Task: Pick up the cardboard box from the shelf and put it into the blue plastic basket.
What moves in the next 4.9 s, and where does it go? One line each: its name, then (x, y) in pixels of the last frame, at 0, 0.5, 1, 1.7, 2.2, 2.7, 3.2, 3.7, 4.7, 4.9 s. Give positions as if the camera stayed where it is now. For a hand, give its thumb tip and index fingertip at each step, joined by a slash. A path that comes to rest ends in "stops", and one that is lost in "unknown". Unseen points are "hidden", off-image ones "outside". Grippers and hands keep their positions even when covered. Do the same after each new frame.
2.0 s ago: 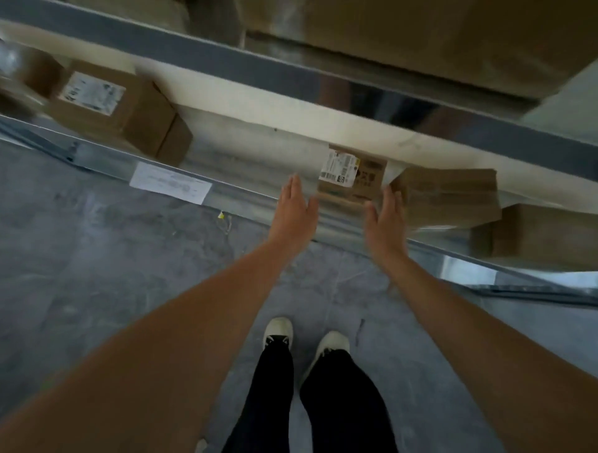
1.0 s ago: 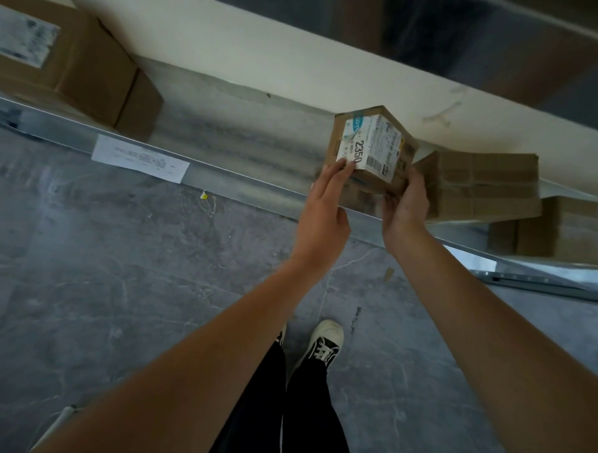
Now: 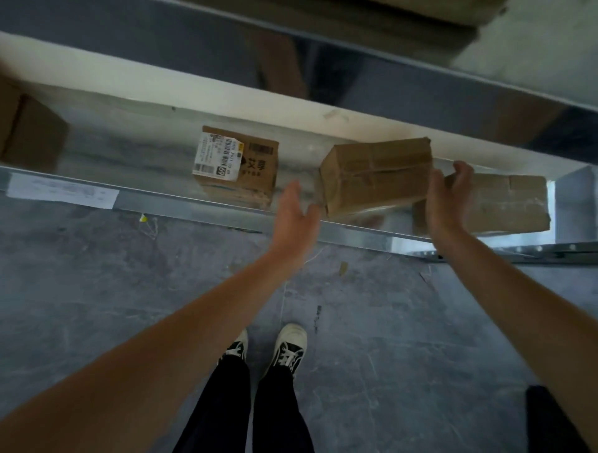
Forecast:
cardboard box with handwritten number: (377, 177) (374, 188) (380, 213) (386, 212) (358, 191) (359, 184) stops
cardboard box with white handwritten note: (491, 204) (491, 204) (491, 204) (491, 204) (491, 204) (491, 204) (489, 207) (505, 222) (478, 232) (495, 242)
left hand: (314, 204)/(300, 178) (326, 185)/(333, 183) (350, 181)/(345, 168) (365, 188)/(373, 182) (321, 178)/(319, 159) (464, 220)/(451, 202) (467, 206)/(450, 206) (490, 193)/(499, 191) (485, 231)/(465, 226) (505, 238)/(482, 231)
right hand: (433, 169)/(447, 164) (425, 201)/(418, 206) (439, 211)/(430, 206) (412, 225)/(409, 224) (404, 189)/(400, 189) (545, 220)/(561, 218) (566, 216)/(548, 217) (584, 224)/(568, 216) (532, 275)/(496, 283) (546, 266)/(515, 261)

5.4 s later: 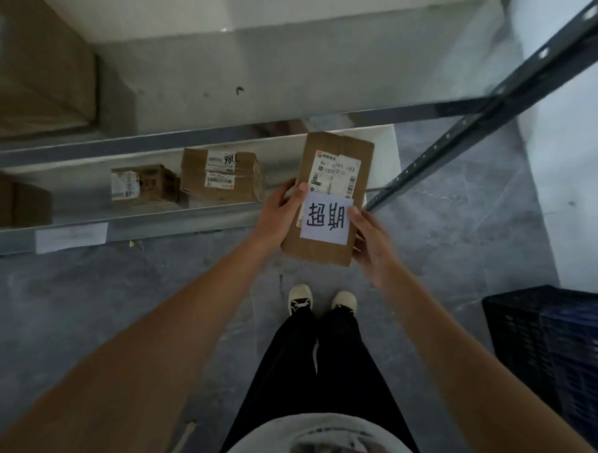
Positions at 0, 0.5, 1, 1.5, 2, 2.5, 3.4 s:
cardboard box with white handwritten note: (328, 198) (451, 263) outside outside outside outside outside
left hand: (307, 185)/(305, 182) (450, 242)/(451, 247) outside outside outside outside outside
right hand: (346, 211)/(342, 209) (477, 293)/(461, 279) outside outside outside outside outside

